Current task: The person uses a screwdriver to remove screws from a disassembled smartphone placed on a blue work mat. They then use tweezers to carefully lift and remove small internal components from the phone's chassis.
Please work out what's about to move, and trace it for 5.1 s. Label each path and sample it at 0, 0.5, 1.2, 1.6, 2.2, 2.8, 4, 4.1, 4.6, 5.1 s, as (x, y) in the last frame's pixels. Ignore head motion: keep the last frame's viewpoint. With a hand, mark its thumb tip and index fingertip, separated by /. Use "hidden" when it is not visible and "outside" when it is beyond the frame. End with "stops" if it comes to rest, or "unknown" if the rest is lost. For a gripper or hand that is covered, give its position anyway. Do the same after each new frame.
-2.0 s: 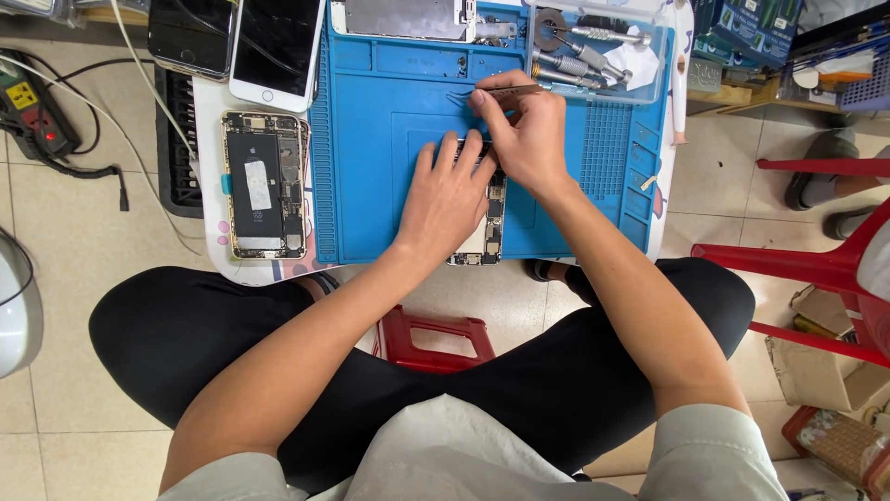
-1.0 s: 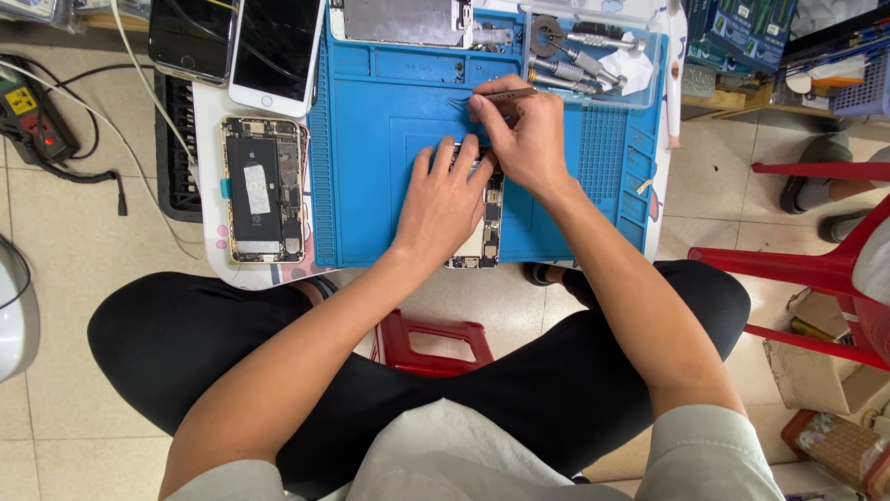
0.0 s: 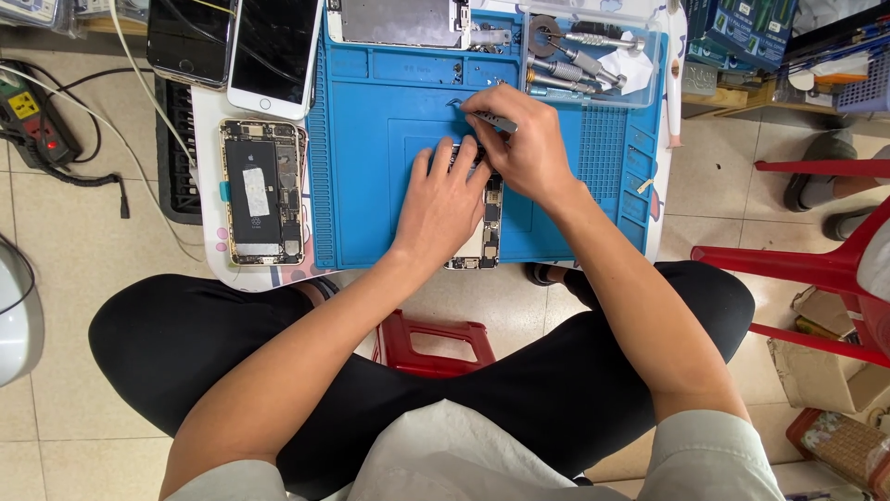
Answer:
metal tweezers: (492, 120) (492, 127) (587, 162) (584, 169) (588, 177) (594, 177) (586, 182) (585, 180) (588, 180) (621, 176)
right hand: (470, 114)/(464, 111) (470, 118)/(462, 117) (550, 155)/(546, 151) (536, 158)/(531, 156) (536, 160)/(530, 157) (537, 158)/(532, 159) (537, 160)/(531, 161) (537, 160)/(530, 161) (538, 160)/(530, 159) (575, 148)/(569, 146)

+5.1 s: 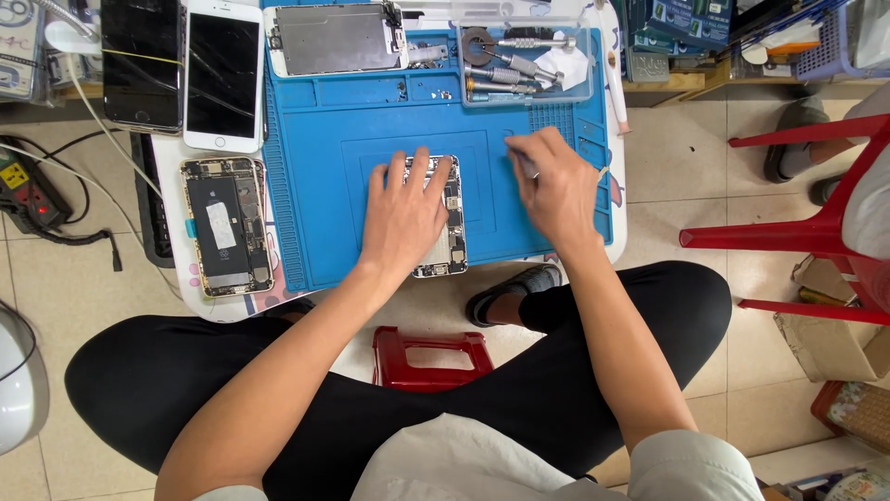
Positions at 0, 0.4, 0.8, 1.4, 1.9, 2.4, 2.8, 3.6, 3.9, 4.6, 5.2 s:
metal tweezers: (524, 161) (495, 170) (489, 178) stops
silver precision screwdriver: (526, 67) (526, 67) (526, 67) (527, 67) (537, 55) (600, 33) (554, 149) (534, 128) (492, 143) (482, 144) (477, 145)
right hand: (516, 146)/(509, 144) (508, 169)/(495, 170) (530, 73)/(534, 53) (532, 70)/(540, 67) (552, 54)/(548, 53) (615, 8)/(627, 26) (552, 118)/(569, 138) (515, 128)/(519, 124) (474, 148)/(478, 146) (464, 149)/(467, 144) (456, 148)/(463, 148)

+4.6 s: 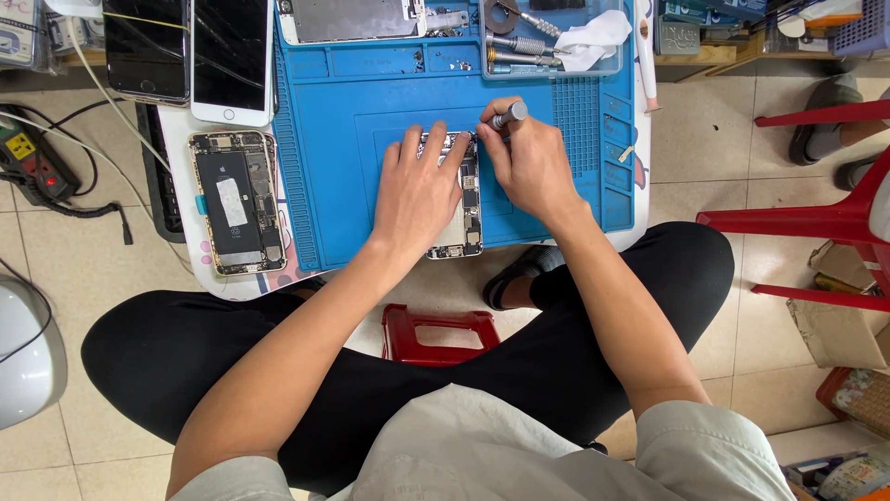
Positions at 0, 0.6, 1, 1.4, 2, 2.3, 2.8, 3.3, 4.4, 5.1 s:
silver precision screwdriver: (503, 118) (499, 120) (487, 122) (483, 127) (480, 129) (479, 129) (478, 130) (479, 130) (528, 81) (498, 92)
right hand: (484, 124)/(487, 119) (476, 122)/(484, 123) (482, 104)/(487, 99) (489, 103)/(479, 95) (478, 103)/(473, 97) (488, 104)/(471, 91) (480, 99)/(473, 95) (478, 103)/(480, 97) (547, 66)/(536, 74) (502, 95)/(504, 82)

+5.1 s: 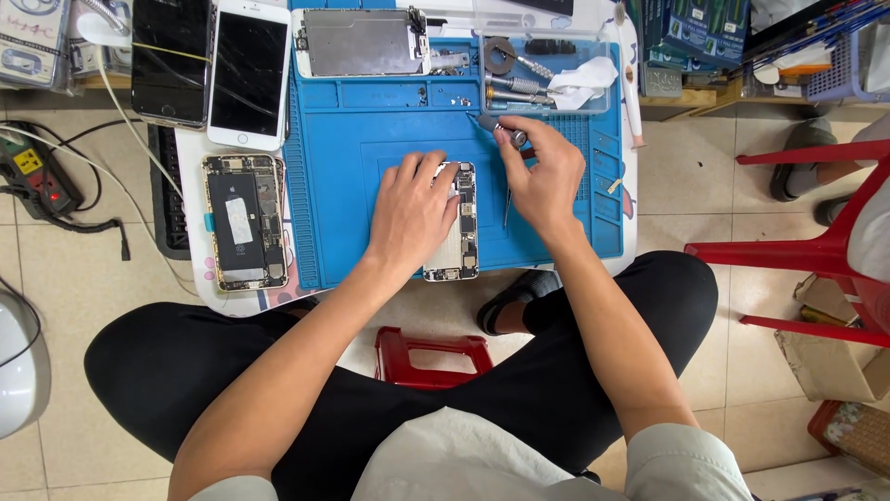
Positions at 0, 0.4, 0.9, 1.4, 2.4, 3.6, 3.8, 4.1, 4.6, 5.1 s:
metal tweezers: (508, 206) (508, 206) (508, 206) (508, 206) (550, 205) (687, 222) (663, 214) (603, 200) (577, 191) (576, 184)
silver precision screwdriver: (496, 128) (501, 126) (522, 120) (548, 81) stops
tiny metal phone component: hidden hidden hidden hidden hidden (452, 189) (465, 186) (474, 172) (475, 177) (479, 186)
left hand: (454, 198)/(454, 170) (454, 197)/(454, 170) (455, 178)/(454, 153) (475, 155)/(464, 116) (456, 117)/(454, 109) (454, 180)/(453, 179) (467, 189)/(462, 181) (472, 185)/(468, 173) (472, 183)/(468, 172) (476, 193)/(475, 180)
right hand: (500, 131)/(501, 119) (504, 127)/(505, 115) (538, 112)/(530, 107) (563, 89)/(554, 73) (534, 173)/(516, 176) (558, 172)/(558, 167) (558, 171)/(552, 168) (530, 179)/(532, 175) (519, 189)/(521, 189) (524, 185)/(524, 184)

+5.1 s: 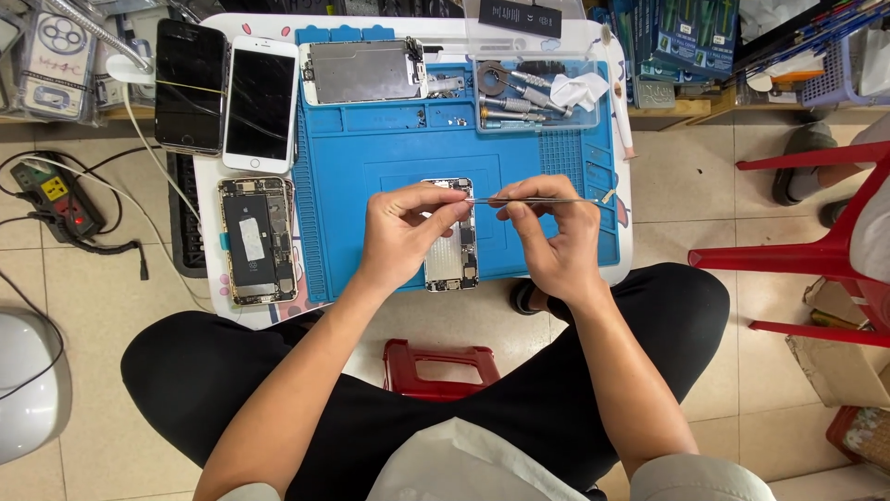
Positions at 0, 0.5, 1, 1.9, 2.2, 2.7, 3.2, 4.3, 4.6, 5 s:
metal tweezers: (531, 200) (533, 198) (531, 197) (532, 190) (531, 189) (548, 187) (574, 198) (525, 207) (479, 209) (469, 210)
opened phone chassis without battery: (449, 238) (449, 238) (449, 238) (449, 238) (449, 238) (449, 238) (455, 232) (475, 218) stops
tiny metal phone component: (470, 200) (471, 203) (470, 202) (470, 203) (471, 204) (487, 194) (514, 202) hidden hidden hidden
left hand: (468, 207)/(466, 196) (468, 211)/(469, 197) (464, 206)/(468, 195) (466, 205)/(470, 195) (466, 205)/(470, 194) (429, 238)/(440, 240) (430, 258)/(425, 258) (424, 185)/(423, 188) (425, 192)/(425, 192) (427, 193)/(422, 195)
right hand: (510, 199)/(510, 198) (514, 197)/(514, 198) (512, 197)/(509, 196) (512, 193)/(507, 194) (511, 192)/(506, 194) (529, 187)/(525, 189) (557, 198)/(552, 199) (511, 209)/(511, 205) (470, 212)/(466, 212) (457, 212)/(455, 212)

